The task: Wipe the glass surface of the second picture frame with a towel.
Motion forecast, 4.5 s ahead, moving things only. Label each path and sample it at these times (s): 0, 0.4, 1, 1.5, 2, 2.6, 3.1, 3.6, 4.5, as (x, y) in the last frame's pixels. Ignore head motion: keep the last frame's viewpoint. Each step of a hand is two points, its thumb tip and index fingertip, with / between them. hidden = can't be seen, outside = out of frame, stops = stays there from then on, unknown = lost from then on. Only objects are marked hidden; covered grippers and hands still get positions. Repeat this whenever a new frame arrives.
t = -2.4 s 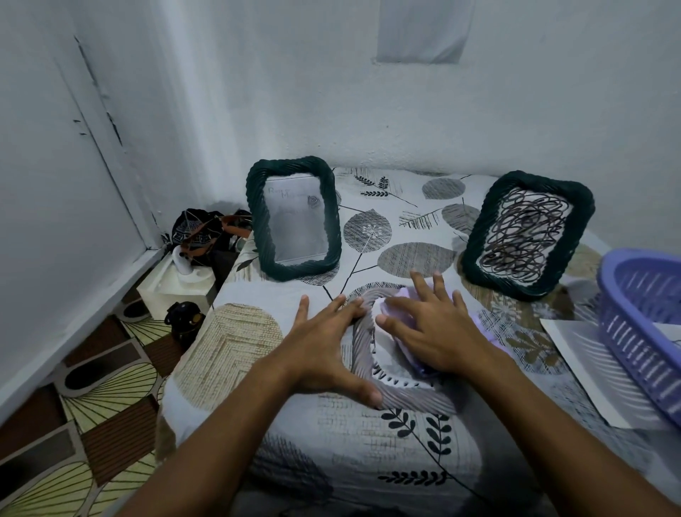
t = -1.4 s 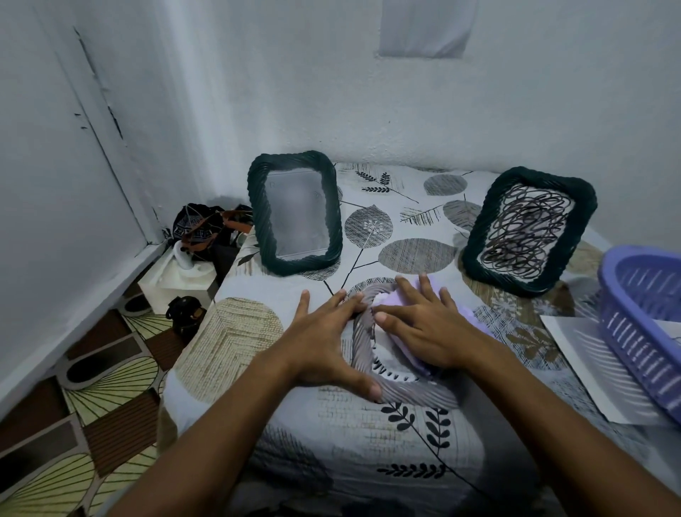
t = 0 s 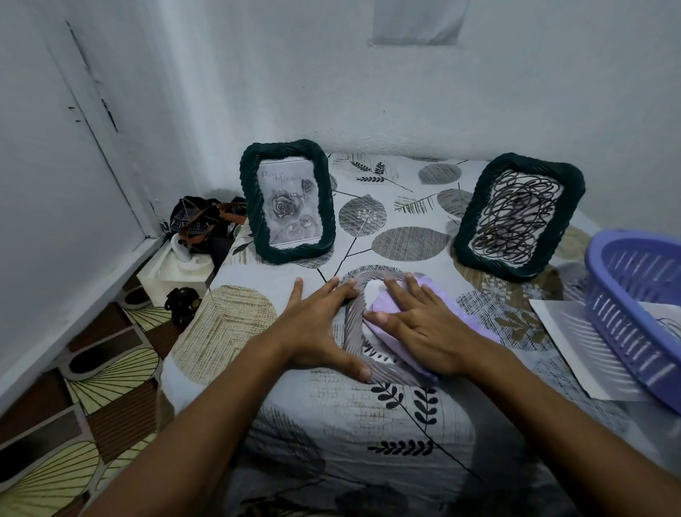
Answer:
lilac towel: (428, 325) (431, 339) (428, 337) (427, 332) (426, 336) (423, 337) (430, 340) (425, 336) (428, 340)
right hand: (376, 309)/(357, 304) (381, 323)/(357, 323) (393, 336)/(355, 338) (395, 338)/(358, 328) (397, 344)/(357, 341) (389, 342)/(354, 342) (396, 336)/(365, 340) (392, 342)/(356, 342) (392, 339)/(363, 341)

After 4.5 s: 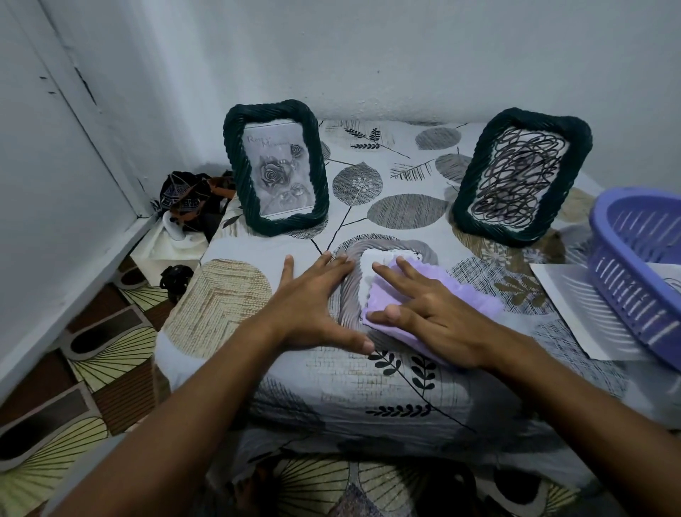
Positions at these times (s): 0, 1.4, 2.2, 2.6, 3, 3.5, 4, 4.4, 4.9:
lilac towel: (426, 306) (421, 297) (423, 295) (427, 296) (433, 294) (434, 299) (436, 297) (434, 297) (442, 298)
right hand: (388, 304)/(359, 310) (372, 330)/(352, 318) (368, 329)/(351, 319) (370, 328)/(349, 316) (375, 320)/(363, 319) (406, 299)/(373, 296) (413, 313)/(372, 320) (405, 309)/(371, 322) (421, 302)/(384, 323)

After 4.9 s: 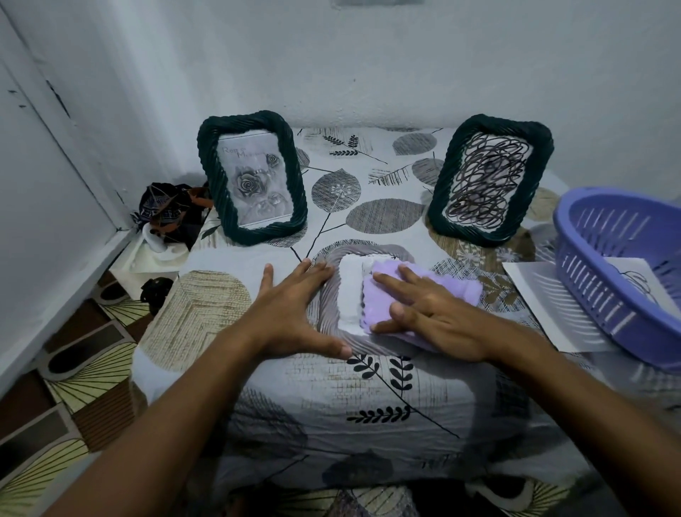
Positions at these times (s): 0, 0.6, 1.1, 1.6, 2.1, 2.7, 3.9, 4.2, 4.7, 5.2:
lilac towel: (415, 301) (398, 299) (429, 289) (431, 295) (430, 274) (419, 272) (411, 271) (415, 270) (422, 270) (428, 273)
right hand: (393, 305)/(363, 327) (361, 304)/(341, 326) (402, 278)/(385, 291) (412, 292)/(388, 314) (381, 263)/(375, 272) (362, 283)/(353, 270) (351, 267)/(367, 253) (362, 257)/(371, 248) (369, 260)/(382, 251) (363, 267)/(392, 249)

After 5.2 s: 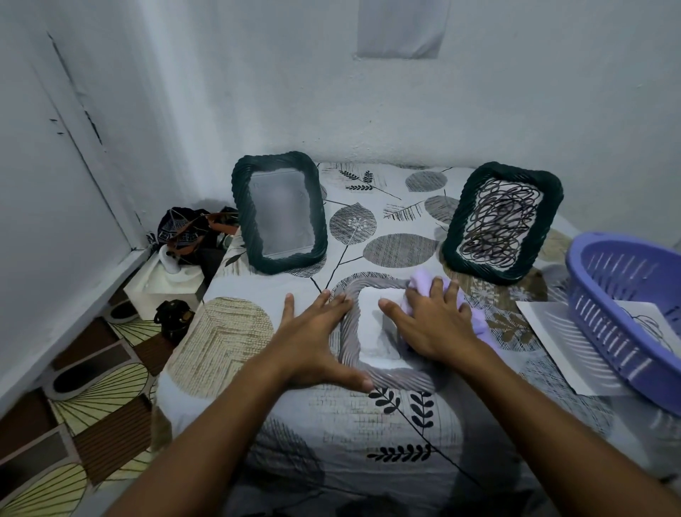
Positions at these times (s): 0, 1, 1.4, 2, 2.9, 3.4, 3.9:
lilac towel: (445, 309) (446, 314) (450, 327) (454, 329) (460, 354) (456, 361) (406, 324)
right hand: (383, 301)/(409, 283) (381, 304)/(410, 287) (387, 320)/(410, 302) (388, 313)/(413, 300) (394, 336)/(411, 327) (389, 344)/(411, 317) (350, 319)/(354, 287)

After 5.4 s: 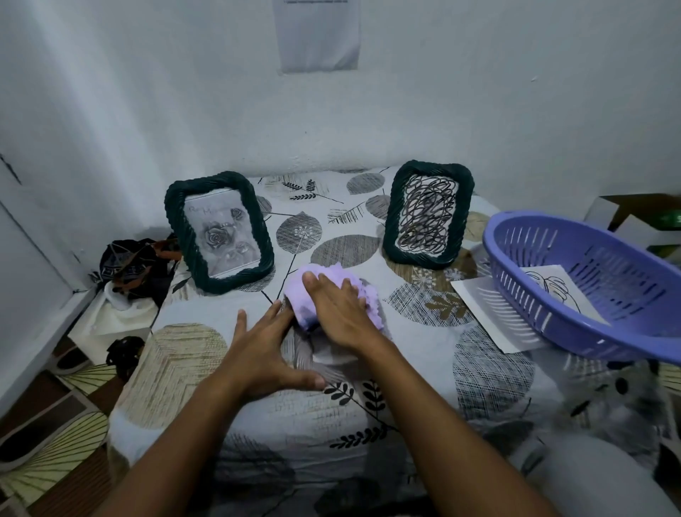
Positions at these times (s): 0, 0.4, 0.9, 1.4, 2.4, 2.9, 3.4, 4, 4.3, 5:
lilac towel: (330, 300) (329, 303) (325, 318) (325, 298) (333, 329) (328, 324) (324, 327) (328, 323) (325, 305) (322, 308)
right hand: (301, 276)/(317, 274) (303, 285)/(313, 285) (333, 330)/(330, 303) (332, 315)/(325, 285) (334, 363)/(335, 319) (325, 349)/(327, 310) (315, 357)/(319, 315) (322, 346)/(326, 311) (316, 325)/(320, 293) (311, 325)/(314, 302)

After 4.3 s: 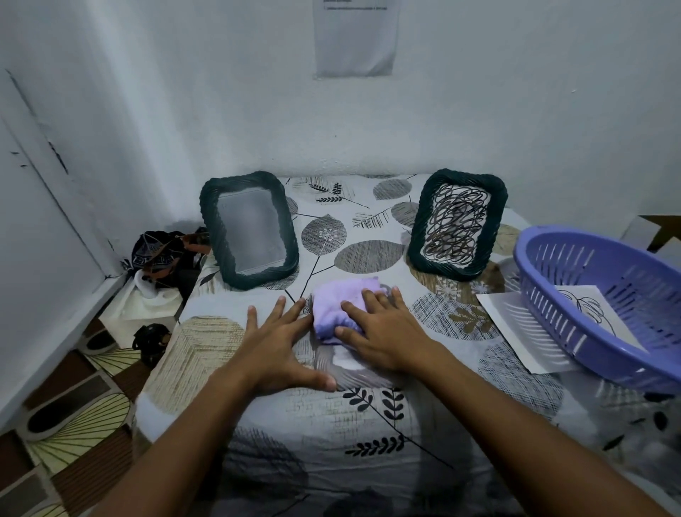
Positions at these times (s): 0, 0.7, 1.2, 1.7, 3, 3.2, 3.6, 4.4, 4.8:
lilac towel: (347, 308) (344, 311) (344, 313) (351, 317) (375, 311) (379, 304) (345, 290) (238, 335) (241, 345)
left hand: (337, 383)/(324, 303) (336, 383)/(326, 307) (336, 385)/(323, 305) (337, 385)/(320, 301) (335, 369)/(318, 300) (335, 320)/(313, 285) (307, 276)/(324, 291) (225, 317)/(205, 331) (210, 333)/(205, 335)
right hand: (338, 327)/(342, 296) (332, 327)/(336, 304) (341, 335)/(340, 306) (357, 334)/(352, 309) (364, 297)/(364, 311) (378, 269)/(367, 280) (403, 225)/(334, 243) (272, 331)/(290, 324) (274, 340)/(291, 313)

